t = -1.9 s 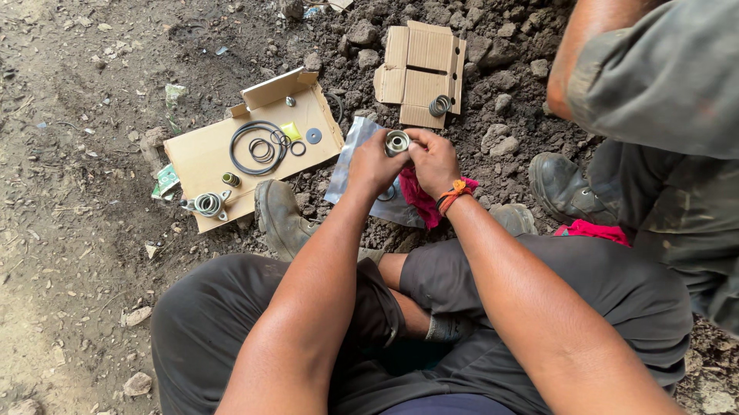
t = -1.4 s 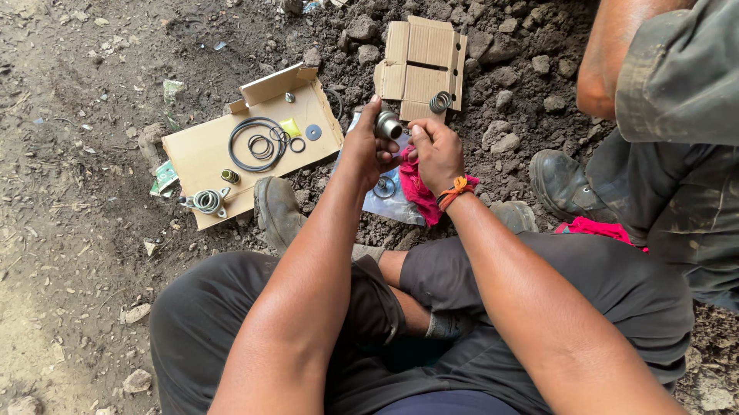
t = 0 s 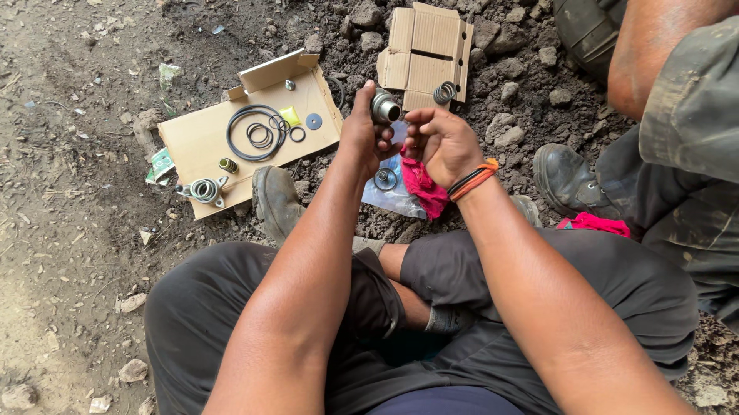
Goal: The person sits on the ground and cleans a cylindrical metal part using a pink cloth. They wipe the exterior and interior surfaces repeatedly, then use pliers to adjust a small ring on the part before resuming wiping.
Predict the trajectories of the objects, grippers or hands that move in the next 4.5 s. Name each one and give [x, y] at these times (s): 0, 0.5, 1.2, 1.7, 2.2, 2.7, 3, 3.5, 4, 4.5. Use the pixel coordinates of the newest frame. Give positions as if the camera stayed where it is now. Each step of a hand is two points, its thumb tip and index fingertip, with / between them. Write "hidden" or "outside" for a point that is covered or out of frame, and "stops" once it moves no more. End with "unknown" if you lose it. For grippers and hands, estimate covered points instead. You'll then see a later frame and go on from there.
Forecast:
cylindrical metal housing: [385, 108] [391, 115] [373, 105] [382, 112] [394, 118] [398, 122] [396, 119] [381, 130] [361, 133] [358, 124]
red-handled pliers: hidden hidden hidden [557, 49] [549, 52] [554, 56] [586, 37] [441, 67] [391, 129] [382, 177]
small metal piston insert: hidden hidden [373, 105] [382, 112] [394, 118] [399, 121] [396, 118] hidden hidden hidden
left hand: [367, 83]/[388, 117] [381, 91]/[395, 123] [391, 103]/[381, 104] [399, 111]/[384, 115] [410, 124]/[390, 103] [415, 126]/[395, 107] [411, 126]/[393, 108] [384, 89]/[391, 102] [377, 99]/[377, 119] [385, 144]/[381, 152]
right hand: [425, 126]/[412, 119] [440, 115]/[445, 123] [462, 103]/[452, 118] [501, 62]/[501, 59] [554, 66]/[554, 59] [558, 70]/[562, 68] [588, 47]/[598, 44] [450, 60]/[451, 72] [402, 134]/[411, 139] [391, 190]/[379, 108]

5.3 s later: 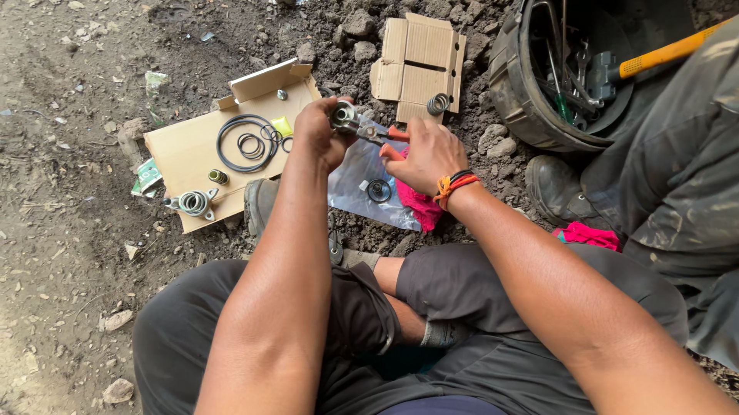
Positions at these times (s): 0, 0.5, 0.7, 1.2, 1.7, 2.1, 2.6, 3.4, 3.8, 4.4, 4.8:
cylindrical metal housing: [343, 118] [341, 117] [347, 120] [351, 123] [344, 122] [342, 126] [346, 132] [350, 126] [356, 130] [356, 129] [355, 135]
red-handled pliers: [383, 135] [385, 134] [393, 130] [395, 135] [391, 137] [392, 139] [393, 141] [396, 136] [397, 138] stops
small metal piston insert: [343, 115] [341, 116] [349, 117] [347, 119] [345, 122] [344, 125] [348, 131] hidden hidden hidden hidden
left hand: [331, 99]/[348, 98] [329, 99]/[336, 102] [338, 96]/[343, 102] [354, 93]/[350, 109] [341, 96]/[346, 109] [342, 100]/[341, 114] [353, 109]/[344, 120] [361, 99]/[357, 117] [367, 112]/[360, 121] [365, 111]/[361, 121] [375, 119]/[362, 124]
right hand: [384, 153]/[411, 138] [386, 151]/[413, 135] [392, 146]/[424, 127] [395, 154]/[416, 131] [394, 158]/[406, 135] [392, 155]/[410, 133] [401, 159]/[410, 134] [405, 150]/[416, 131] [404, 160]/[418, 133] stops

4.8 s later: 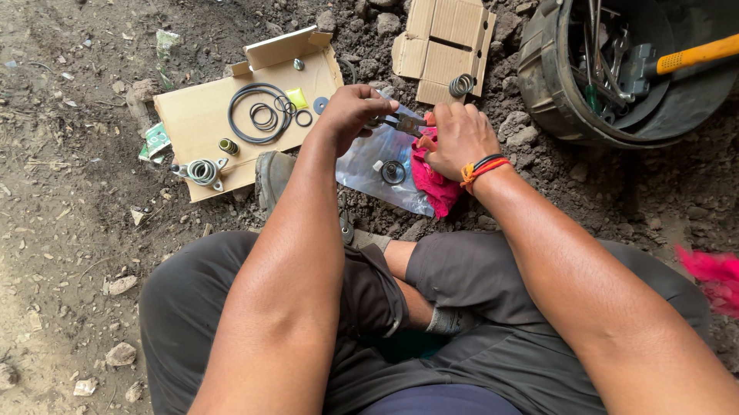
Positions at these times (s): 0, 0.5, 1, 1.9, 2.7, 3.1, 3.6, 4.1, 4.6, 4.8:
red-handled pliers: [420, 128] [421, 127] [423, 128] [422, 127] [431, 124] [430, 123] [428, 123] [436, 130] stops
left hand: [395, 103]/[380, 108] [395, 93]/[379, 107] [396, 93]/[379, 107] [397, 88]/[381, 103] [394, 87]/[379, 100] [394, 85]/[380, 99] [388, 84]/[371, 99] [387, 94]/[372, 108] [382, 104]/[377, 111] [375, 98]/[371, 107]

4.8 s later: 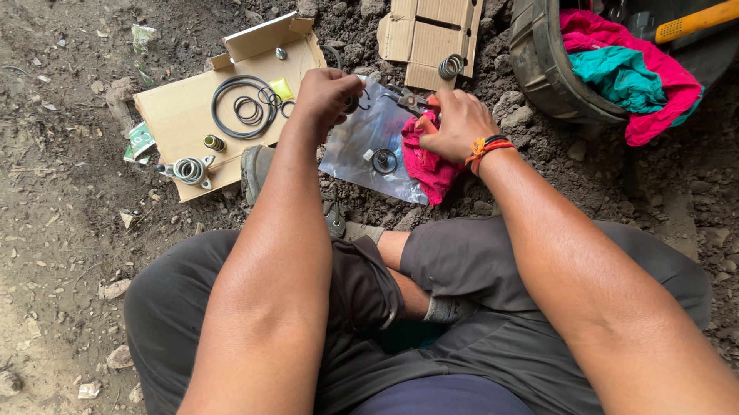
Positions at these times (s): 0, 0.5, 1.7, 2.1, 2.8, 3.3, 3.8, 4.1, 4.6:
cylindrical metal housing: [349, 104] [354, 112] [351, 92] [347, 89] [436, 95] [430, 23] [414, 69] [451, 93] [362, 93]
red-handled pliers: [420, 108] [417, 122] [427, 125] stops
small snap ring: [363, 99] [368, 111] [376, 138] [365, 153] hidden hidden hidden hidden hidden
small metal piston insert: hidden hidden hidden [346, 87] hidden hidden hidden hidden [415, 112]
left hand: [361, 84]/[358, 93] [367, 95]/[363, 102] [358, 69]/[355, 81] [332, 53]/[352, 71] [439, 104]/[441, 79] [444, 44]/[432, 26] [429, 73]/[409, 62] [459, 102]/[447, 70] [346, 70]/[369, 93]
right hand: [421, 131]/[438, 104] [409, 147]/[436, 121] [386, 127]/[385, 124] [370, 141]/[371, 138] [433, 85]/[413, 88] [431, 80]/[403, 73] [434, 77]/[412, 73] [439, 70]/[425, 78] [423, 87]/[407, 98]

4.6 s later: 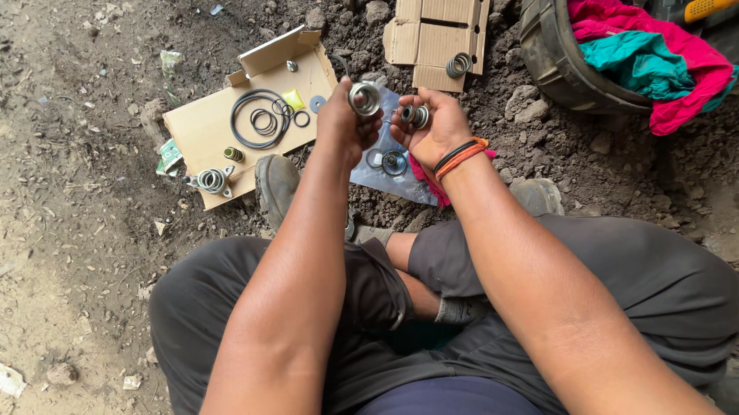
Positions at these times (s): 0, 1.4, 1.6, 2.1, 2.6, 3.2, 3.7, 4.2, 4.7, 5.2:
cylindrical metal housing: [364, 99] [362, 93] [361, 92] [358, 91] [348, 110] [355, 104] [369, 108] [373, 111] [380, 100] [383, 95]
red-handled pliers: [390, 138] [390, 138] [390, 138] [390, 138] [390, 138] [390, 138] [410, 144] [439, 108] [423, 6] [417, 21]
small metal piston insert: [415, 115] hidden hidden [366, 159] stops
left hand: [346, 77]/[370, 98] [341, 70]/[359, 96] [339, 69]/[358, 95] [337, 68]/[356, 95] [330, 89]/[343, 106] [336, 80]/[353, 104] [353, 82]/[367, 108] [356, 84]/[369, 109] [362, 77]/[378, 97] [365, 72]/[381, 92]
right hand: [424, 88]/[408, 101] [370, 160]/[371, 144] [370, 165]/[369, 149] [369, 170]/[369, 150] [368, 174]/[368, 149] [421, 142]/[428, 134] [414, 152]/[424, 147] [445, 104]/[464, 98] [446, 38]/[457, 25] [442, 58]/[452, 57]

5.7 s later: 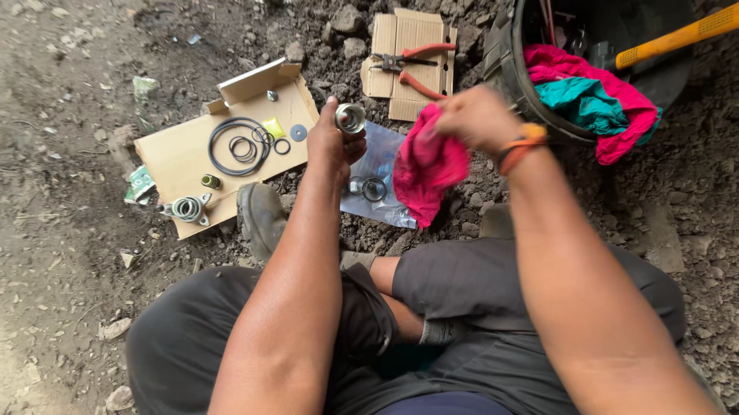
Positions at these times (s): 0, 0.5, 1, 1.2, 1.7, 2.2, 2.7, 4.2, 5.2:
cylindrical metal housing: [350, 119] [370, 109] [372, 102] [374, 99] [400, 69] [400, 77] [366, 85] [420, 112] [461, 28]
pink wiping cloth: [428, 161] [498, 112] [392, 98] [386, 100] [401, 192] [450, 88] [487, 97] [462, 88] [440, 152]
left hand: [330, 99]/[352, 116] [349, 84]/[366, 103] [362, 75]/[369, 97] [368, 68]/[377, 89] [393, 41]/[391, 64] [407, 42]/[383, 65] [343, 60]/[371, 82] [407, 69]/[415, 113] [457, 124]/[435, 45]
right hand: [438, 130]/[436, 130] [539, 37]/[547, 79] [389, 129]/[385, 115] [399, 119]/[397, 111] [412, 126]/[405, 127] [418, 123]/[403, 108] [541, 48]/[516, 41] [463, 103]/[453, 99] [460, 58]/[456, 33]

